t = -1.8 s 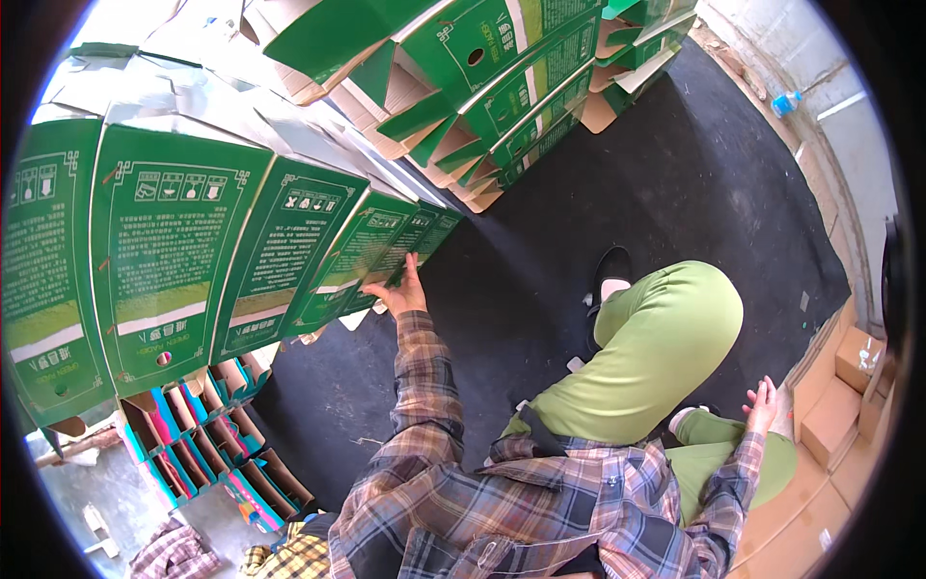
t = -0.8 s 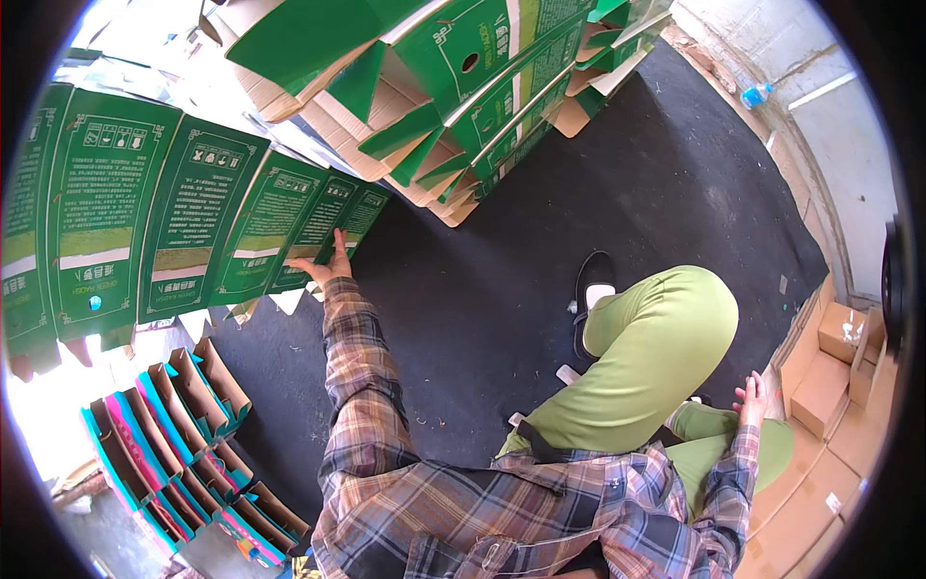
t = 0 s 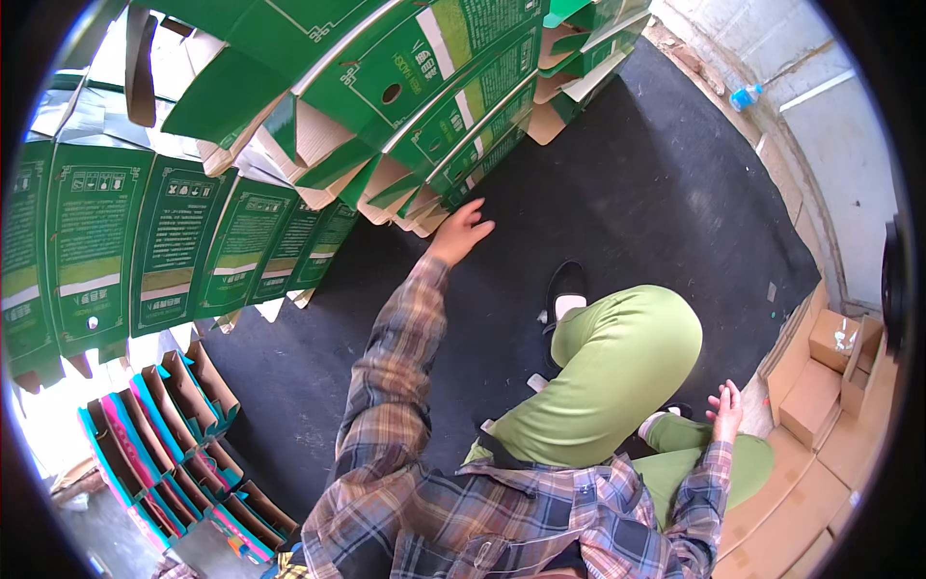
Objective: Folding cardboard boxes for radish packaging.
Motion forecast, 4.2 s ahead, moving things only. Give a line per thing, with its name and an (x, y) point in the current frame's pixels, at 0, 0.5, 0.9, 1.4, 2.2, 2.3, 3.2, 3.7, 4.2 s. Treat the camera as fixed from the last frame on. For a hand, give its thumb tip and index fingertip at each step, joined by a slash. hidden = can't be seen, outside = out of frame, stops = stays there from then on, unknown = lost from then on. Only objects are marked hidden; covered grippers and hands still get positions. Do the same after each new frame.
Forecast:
stack of folded green radish boxes: (405, 87) (399, 82) (362, 60) (358, 40) outside stops
left hand: (486, 220)/(479, 198) (521, 159)/(507, 134) (478, 121)/(476, 114) (454, 98)/(453, 94) (455, 175)/(439, 164) (476, 211)/(465, 199) (778, 422)/(787, 418) (726, 399)/(731, 389) (723, 401)/(728, 392)
right hand: (728, 385)/(729, 378) (729, 371)/(730, 364) (723, 361)/(724, 356) (722, 358)/(722, 352) (728, 356)/(728, 347) (732, 358)/(732, 349) (765, 504)/(770, 499) (591, 535)/(586, 532) (592, 557)/(587, 549)

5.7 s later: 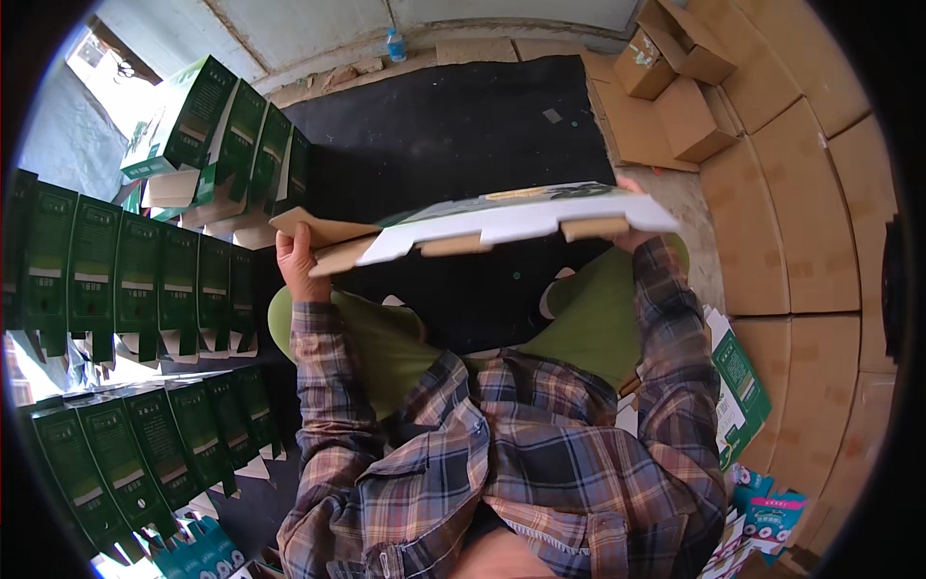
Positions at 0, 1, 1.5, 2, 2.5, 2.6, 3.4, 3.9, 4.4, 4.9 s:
green and white radish box: (477, 220) (459, 224) (443, 210) stops
left hand: (301, 221)/(300, 214) (360, 228)/(362, 219) (305, 223)/(311, 216) (354, 221)/(329, 169) (400, 263)/(379, 225) (403, 265)/(380, 226) (372, 259)/(360, 205) (393, 247)/(368, 200) (416, 248)/(407, 217) (393, 235)/(372, 207)
right hand: (622, 177)/(602, 189) (567, 181)/(602, 146) (577, 197)/(578, 153) (579, 206)/(577, 163) (575, 196)/(579, 157) (558, 200)/(567, 157) (540, 199)/(536, 188) (547, 180)/(540, 184) (521, 233)/(514, 188) (547, 193)/(553, 171)

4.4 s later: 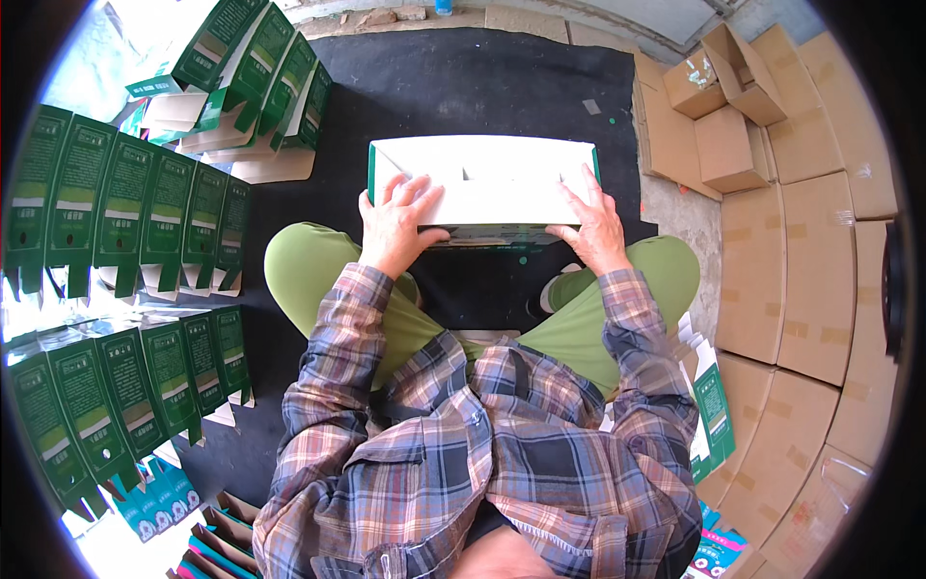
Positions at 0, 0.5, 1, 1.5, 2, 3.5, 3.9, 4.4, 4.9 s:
green and white radish box: (485, 190) (484, 194) (491, 205) (494, 170) (493, 189) (491, 189) (487, 184) (489, 182) (479, 187)
left hand: (440, 221)/(437, 184) (417, 202)/(401, 167) (365, 162)/(385, 160) (366, 167)/(384, 176) (368, 165)/(382, 181) (418, 210)/(405, 171) (411, 189)/(392, 169) (433, 223)/(433, 177) (413, 224)/(425, 187)
right hand: (555, 227)/(558, 179) (590, 192)/(599, 170) (610, 186)/(591, 193) (604, 188)/(591, 191) (601, 192)/(591, 205) (586, 189)/(586, 176) (584, 172)/(578, 170) (563, 226)/(561, 178) (557, 227)/(551, 189)

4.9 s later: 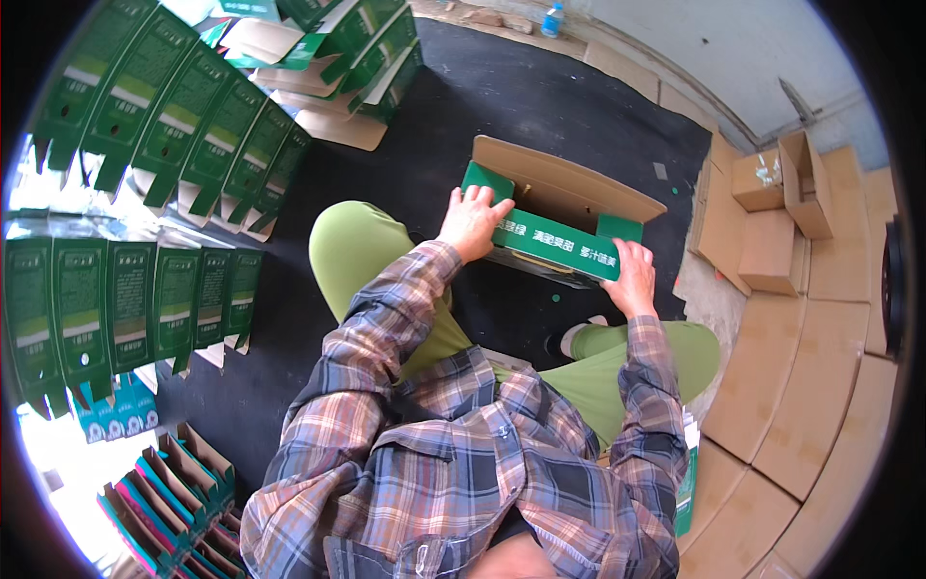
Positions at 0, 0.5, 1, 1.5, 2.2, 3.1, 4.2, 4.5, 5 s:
green and white radish box: (557, 217) (545, 221) (530, 220) (331, 59) (272, 243) (292, 181) (666, 310) stops
green and white radish box: (686, 478) (686, 478) (686, 478) (686, 478) (686, 478) (686, 478) (686, 478) (690, 484) (724, 479)
left hand: (488, 231)/(510, 201) (493, 246)/(516, 209) (509, 254)/(512, 209) (421, 148)/(366, 101) (302, 278)/(308, 271) (305, 218)/(317, 221) (487, 147)/(488, 130) (523, 191)/(530, 179) (520, 200)/(527, 188)
right hand: (611, 274)/(617, 239) (602, 287)/(612, 239) (669, 281)/(684, 251) (737, 306)/(745, 292) (725, 294)/(731, 282) (706, 275)/(711, 265) (588, 471)/(582, 469) (592, 472)/(583, 469) (663, 464)/(654, 459)

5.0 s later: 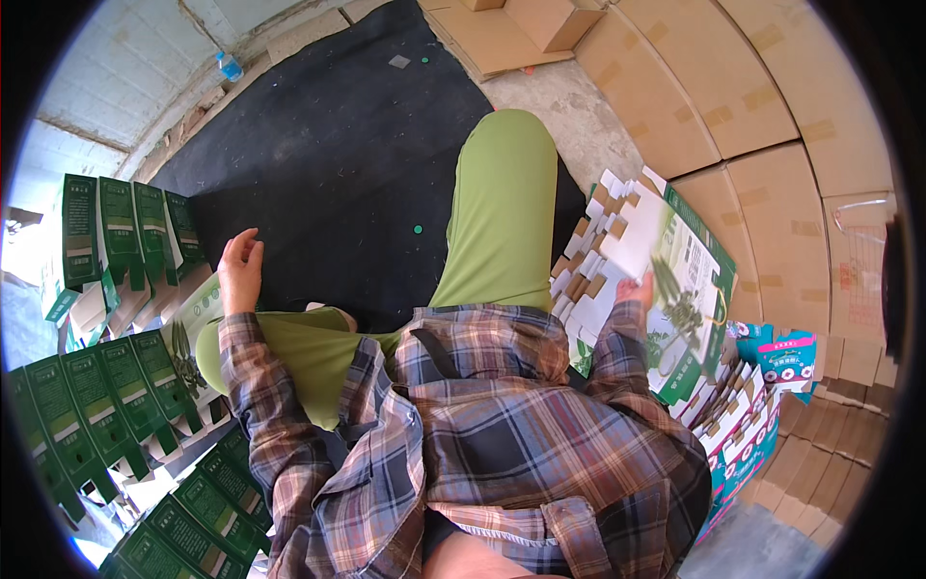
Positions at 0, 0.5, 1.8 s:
green and white radish box: (666, 282) (526, 91) (299, 209)
left hand: (251, 250)/(247, 235) (249, 252)/(228, 229) (215, 274)/(211, 265)
right hand: (648, 261)/(637, 264) (633, 153)/(606, 142) (395, 122)/(418, 63)

